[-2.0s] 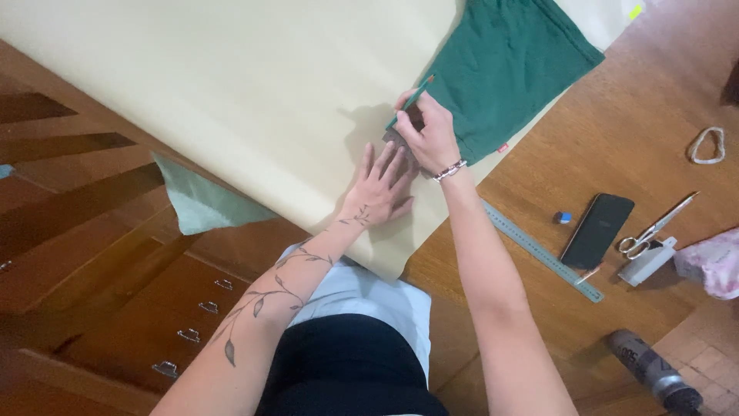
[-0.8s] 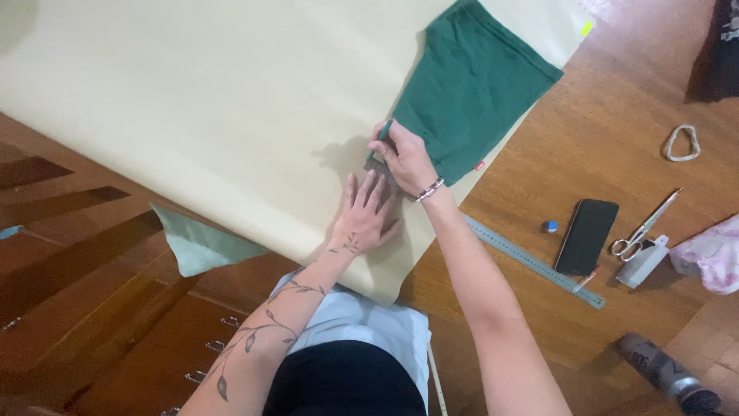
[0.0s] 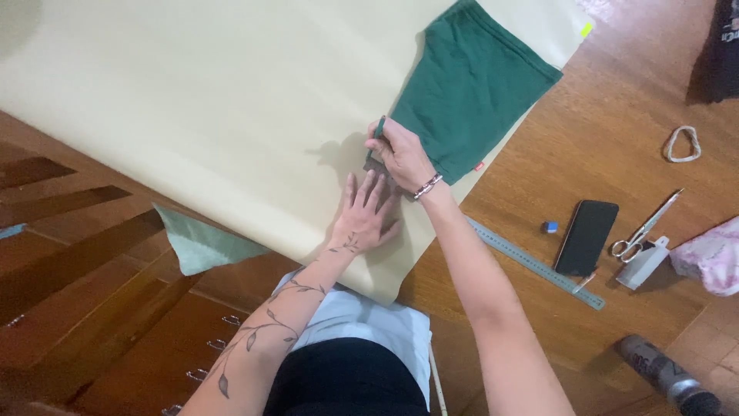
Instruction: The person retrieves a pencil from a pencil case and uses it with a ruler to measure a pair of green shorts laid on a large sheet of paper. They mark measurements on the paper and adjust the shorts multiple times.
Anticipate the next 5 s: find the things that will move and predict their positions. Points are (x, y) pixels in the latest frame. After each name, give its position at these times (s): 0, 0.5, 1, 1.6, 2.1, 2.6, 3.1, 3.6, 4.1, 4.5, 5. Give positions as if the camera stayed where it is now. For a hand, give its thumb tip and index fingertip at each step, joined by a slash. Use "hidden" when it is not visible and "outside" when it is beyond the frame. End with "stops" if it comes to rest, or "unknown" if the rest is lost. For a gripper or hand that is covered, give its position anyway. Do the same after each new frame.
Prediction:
teal pencil: (376, 135) (427, 124) (507, 254) (500, 291) stops
left hand: (399, 222)/(401, 191) (396, 222)/(402, 189) (392, 209)/(393, 187) (331, 144)/(304, 107) stops
right hand: (366, 142)/(367, 138) (414, 128)/(415, 123) (516, 247)/(502, 246) (506, 276)/(519, 264) stops

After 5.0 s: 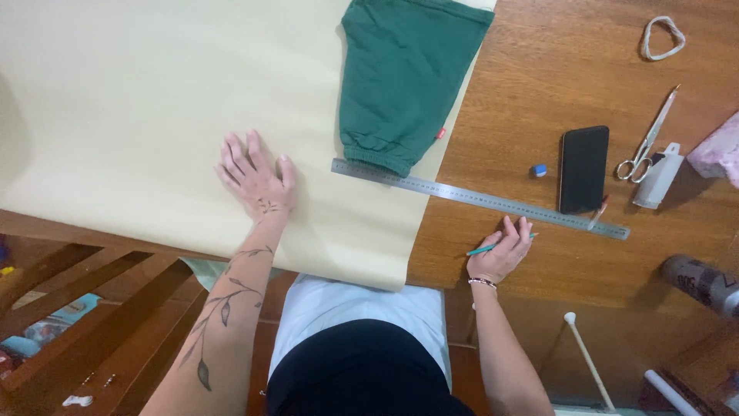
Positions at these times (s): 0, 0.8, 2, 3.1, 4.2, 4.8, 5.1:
long steel ruler: (480, 200) (480, 200) (476, 199) (470, 202) (537, 39) stops
teal pencil: (498, 245) (497, 246) (514, 214) (500, 216) (600, 71) (586, 59) (583, 59)
left hand: (285, 158)/(250, 131) (284, 158)/(250, 131) (283, 157)/(250, 131) (339, 187)/(335, 163) (394, 7)/outside (427, 35)/outside (425, 33)/outside
right hand: (500, 233)/(505, 218) (500, 233)/(505, 218) (492, 211)/(507, 189) (491, 212)/(492, 200) (558, 66)/(561, 42) (553, 57)/(558, 33) (555, 54)/(559, 28)

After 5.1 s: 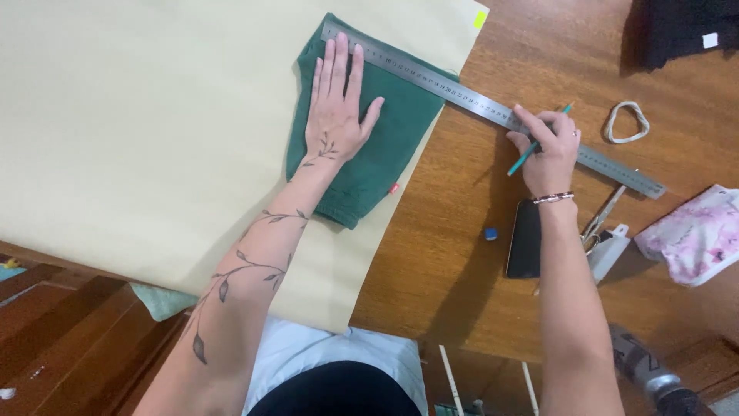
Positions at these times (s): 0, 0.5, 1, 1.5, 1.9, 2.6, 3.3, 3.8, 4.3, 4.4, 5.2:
left hand: (381, 93)/(359, 47) (381, 94)/(358, 49) (381, 94)/(359, 49) (380, 94)/(357, 49) (381, 96)/(357, 51) (380, 96)/(357, 52) (379, 96)/(356, 53) (378, 96)/(355, 53) (378, 96)/(355, 53) (378, 96)/(355, 52) (242, 71)/(226, 49)
right hand: (514, 129)/(518, 109) (516, 125)/(519, 103) (517, 125)/(520, 103) (518, 124)/(519, 107) (518, 124)/(518, 108) (516, 124)/(516, 109) (513, 124)/(524, 108) (512, 128)/(525, 111) (510, 128)/(525, 111) (511, 127)/(524, 111) (529, 125)/(532, 110)

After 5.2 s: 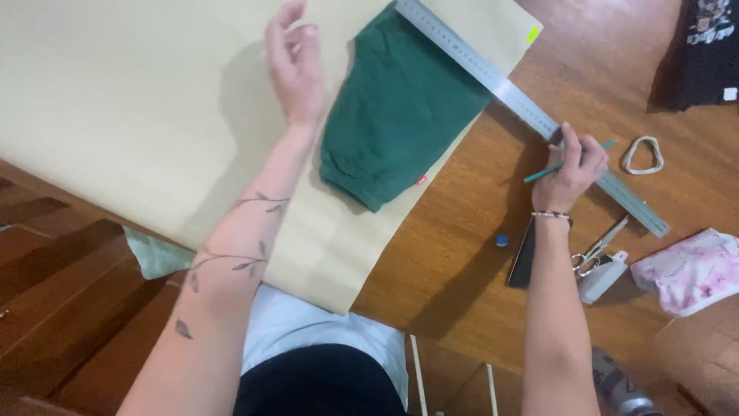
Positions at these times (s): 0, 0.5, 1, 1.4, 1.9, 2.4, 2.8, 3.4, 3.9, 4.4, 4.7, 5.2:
long steel ruler: (535, 117) (498, 160) (494, 159) (493, 159) (493, 160) (491, 159) (504, 135) (516, 115) (553, 107) (559, 95) (558, 78) (568, 96)
teal pencil: (566, 163) (538, 200) (531, 195) (529, 192) (529, 193) (529, 193) (549, 189) (556, 163) (573, 152) (570, 123) (573, 98) (498, 120)
left hand: (314, 37)/(304, 13) (333, 112)/(340, 101) (388, 137)/(383, 97) (387, 137)/(382, 97) (387, 138)/(382, 98) (397, 172)/(402, 144) (419, 275)/(412, 275) (424, 292)/(404, 294) (416, 173)/(409, 184) (377, 42)/(371, 27) (375, 41)/(374, 28) (381, 46)/(373, 27)
right hand: (560, 142)/(569, 127) (519, 180)/(524, 165) (509, 177)/(516, 162) (508, 177)/(515, 161) (509, 177)/(515, 161) (509, 177)/(516, 160) (531, 168)/(541, 150) (539, 141)/(547, 124) (566, 122)/(572, 118) (560, 111)/(568, 85) (555, 92)/(562, 69) (483, 99)/(498, 91)

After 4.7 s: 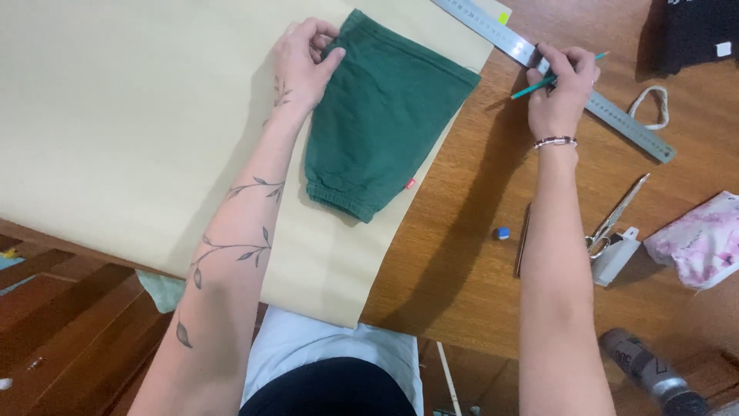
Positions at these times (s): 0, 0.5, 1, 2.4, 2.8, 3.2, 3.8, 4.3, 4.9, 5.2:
green shorts: (385, 114) (385, 114) (383, 117) (377, 129) (379, 130) (378, 132) stops
long steel ruler: (537, 59) (487, 341) stops
teal pencil: (558, 76) (480, 111) (478, 133) (447, 253) stops
left hand: (341, 50)/(337, 38) (348, 54)/(337, 36) (338, 95)/(327, 70) (315, 198)/(309, 186) (312, 193)/(309, 191) (313, 196)/(307, 194) stops
right hand: (537, 74)/(539, 48) (461, 92)/(475, 82) (473, 104)/(481, 93) (355, 216)/(373, 216) (374, 213)/(383, 218) (396, 226)/(396, 233) (395, 230)/(400, 212) (386, 229)/(404, 198) (386, 233)/(411, 213) (395, 233)/(419, 213)

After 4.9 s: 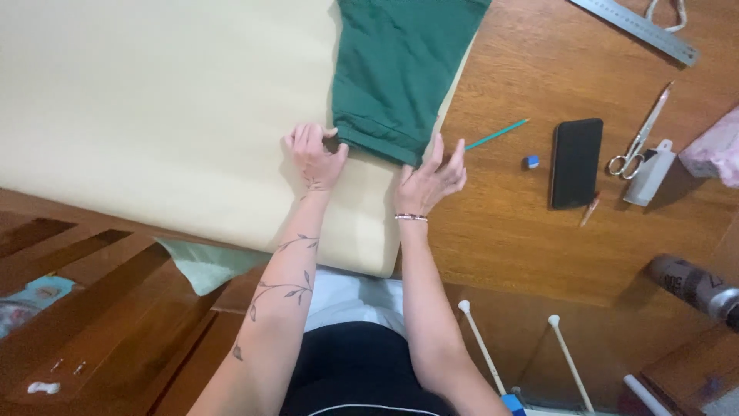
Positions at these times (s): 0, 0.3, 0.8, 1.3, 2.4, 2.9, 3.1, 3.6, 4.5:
green shorts: (400, 65) (400, 63) (403, 63) (402, 64) (400, 62) (400, 61) (401, 57) (476, 110) (333, 117)
left hand: (335, 142)/(332, 137) (334, 142)/(331, 137) (334, 143)/(330, 138) (335, 144)/(332, 138) (335, 142)/(331, 136) (341, 140)/(334, 121) (343, 138)/(339, 117) (326, 127)/(317, 123) (269, 33)/(282, 28)
right hand: (414, 164)/(438, 135) (423, 164)/(446, 135) (423, 166)/(447, 135) (423, 162)/(448, 134) (393, 159)/(440, 133) (410, 163)/(423, 140) (409, 144)/(402, 128) (553, 50)/(537, 51) (421, 63)/(409, 32)

